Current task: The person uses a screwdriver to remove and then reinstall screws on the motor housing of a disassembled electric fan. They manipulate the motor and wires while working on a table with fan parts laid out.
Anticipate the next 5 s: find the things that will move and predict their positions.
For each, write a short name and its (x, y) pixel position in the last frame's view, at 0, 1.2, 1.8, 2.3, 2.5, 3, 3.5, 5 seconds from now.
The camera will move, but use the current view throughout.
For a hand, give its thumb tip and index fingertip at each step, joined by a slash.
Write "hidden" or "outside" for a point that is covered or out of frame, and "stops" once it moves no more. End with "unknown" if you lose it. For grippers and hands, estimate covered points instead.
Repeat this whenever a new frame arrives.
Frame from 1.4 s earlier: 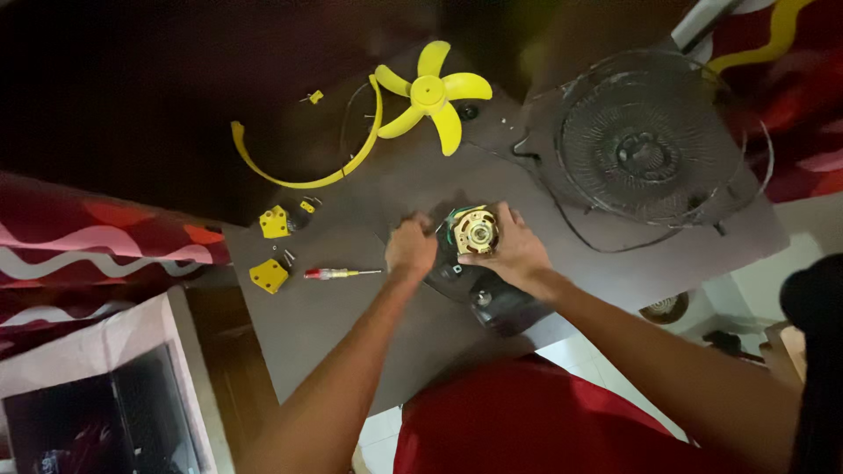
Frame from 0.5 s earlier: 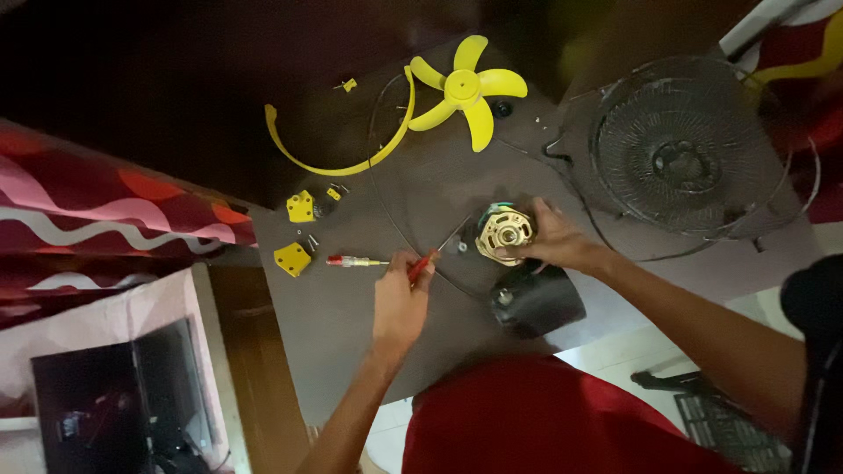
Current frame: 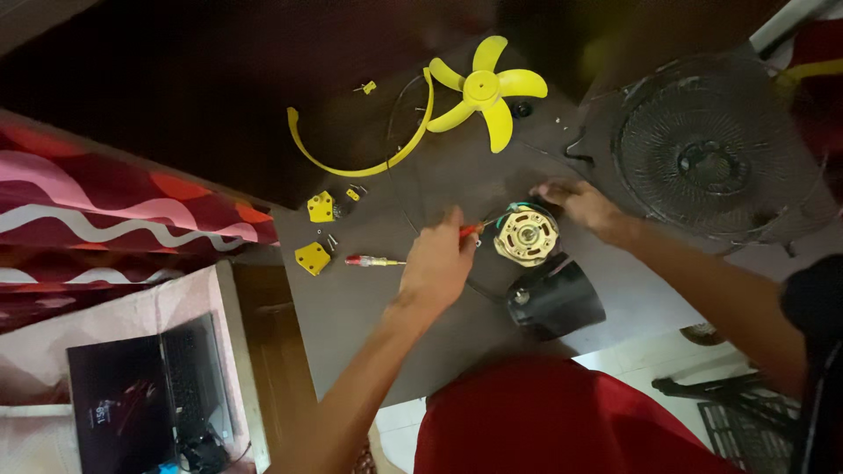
brass-colored fan motor with wires: (527, 234) (521, 259) (513, 271) (520, 273) stops
red-handled screwdriver: (476, 228) (508, 226) (507, 248) (523, 244) hidden hidden hidden hidden
left hand: (475, 233)/(460, 227) (503, 233)/(497, 219) (502, 255)/(501, 228) (518, 261)/(517, 234) (524, 248)/(527, 230) (541, 247)/(536, 242) (540, 250)/(554, 208) (539, 255)/(541, 217)
right hand: (541, 189)/(533, 192) (545, 229)/(536, 235) (549, 249)/(537, 250) (539, 266)/(529, 252) stops

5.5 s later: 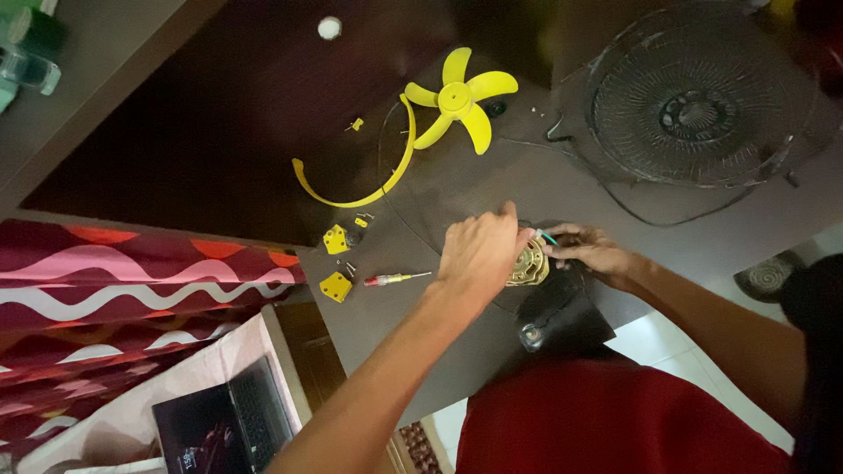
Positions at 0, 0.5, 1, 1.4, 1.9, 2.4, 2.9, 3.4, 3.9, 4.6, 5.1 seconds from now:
left hand: (530, 231)/(505, 229) (526, 238)/(522, 217) (531, 232)/(503, 234) (523, 240)/(512, 224) (533, 235)/(500, 251) (525, 238)/(504, 222) (523, 252)/(518, 222) (522, 245)/(511, 231) (533, 243)/(505, 231) (537, 231)/(501, 228) (523, 233)/(509, 226)

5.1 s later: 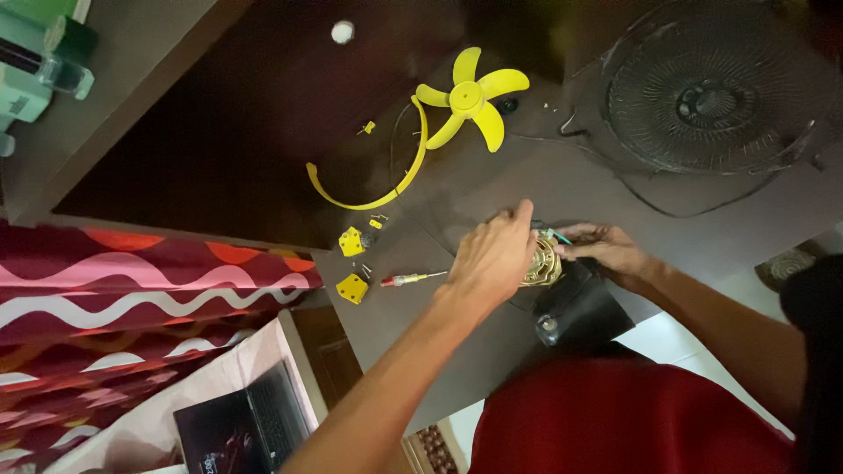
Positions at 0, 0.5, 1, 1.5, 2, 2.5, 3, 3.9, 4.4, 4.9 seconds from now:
left hand: (533, 230)/(519, 223) (533, 233)/(526, 207) (538, 231)/(514, 226) (532, 236)/(519, 223) (531, 236)/(522, 221) (531, 236)/(521, 220) (526, 234)/(528, 213) (525, 229)/(522, 197) (522, 231)/(516, 204) (523, 222)/(503, 218)
right hand: (562, 251)/(554, 236) (561, 253)/(554, 238) (560, 252)/(555, 235) (558, 251)/(554, 236) (559, 238)/(559, 228) (546, 232)/(554, 205) (554, 240)/(543, 227) stops

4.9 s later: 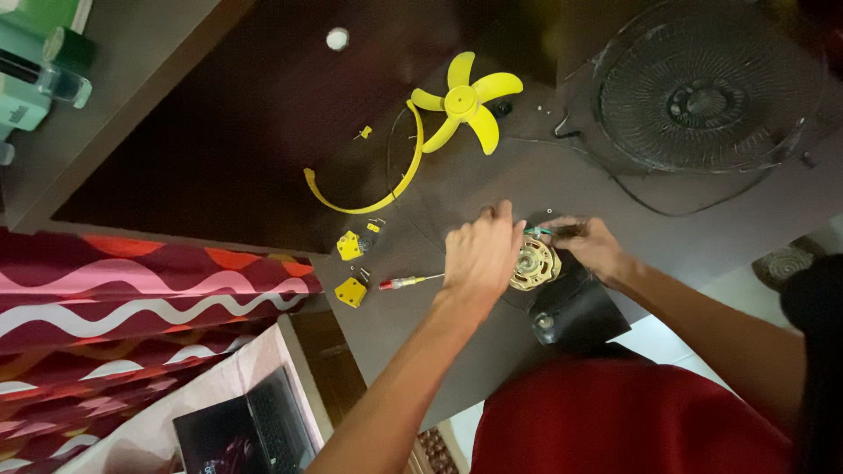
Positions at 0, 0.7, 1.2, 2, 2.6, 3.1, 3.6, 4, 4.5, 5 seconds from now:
left hand: (519, 225)/(499, 220) (528, 231)/(504, 220) (525, 229)/(504, 218) (524, 235)/(503, 236) (536, 244)/(521, 235) (527, 244)/(519, 221) (534, 236)/(506, 236) (524, 233)/(509, 228) (527, 236)/(502, 224) (526, 226)/(502, 239)

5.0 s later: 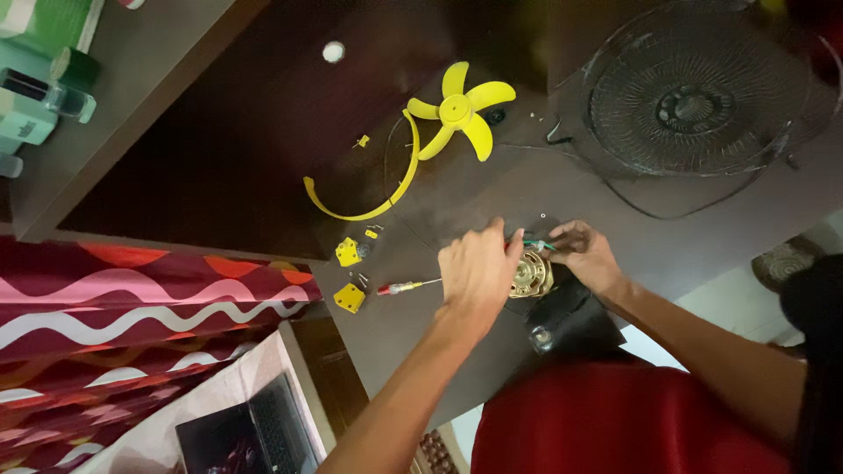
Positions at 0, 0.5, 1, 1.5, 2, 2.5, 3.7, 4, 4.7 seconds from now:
left hand: (521, 230)/(497, 242) (521, 245)/(499, 232) (518, 250)/(505, 234) (519, 235)/(500, 227) (519, 240)/(505, 232) (523, 246)/(508, 226) (520, 225)/(499, 236) (524, 238)/(511, 224) (509, 245)/(496, 251)

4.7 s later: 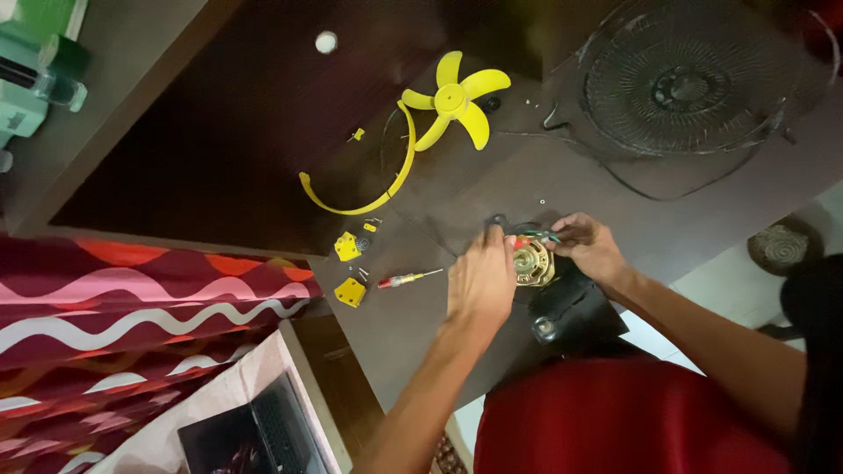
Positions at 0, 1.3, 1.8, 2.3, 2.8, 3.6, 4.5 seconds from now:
red-handled screwdriver: (519, 242) (523, 229) (517, 230) (512, 231) (528, 220) (517, 224) (517, 227)
left hand: (510, 238)/(497, 245) (533, 220)/(508, 235) (532, 223)/(515, 214) (523, 221)/(497, 234) (545, 202)/(520, 223) (517, 194)/(504, 214) (515, 200)/(504, 224)

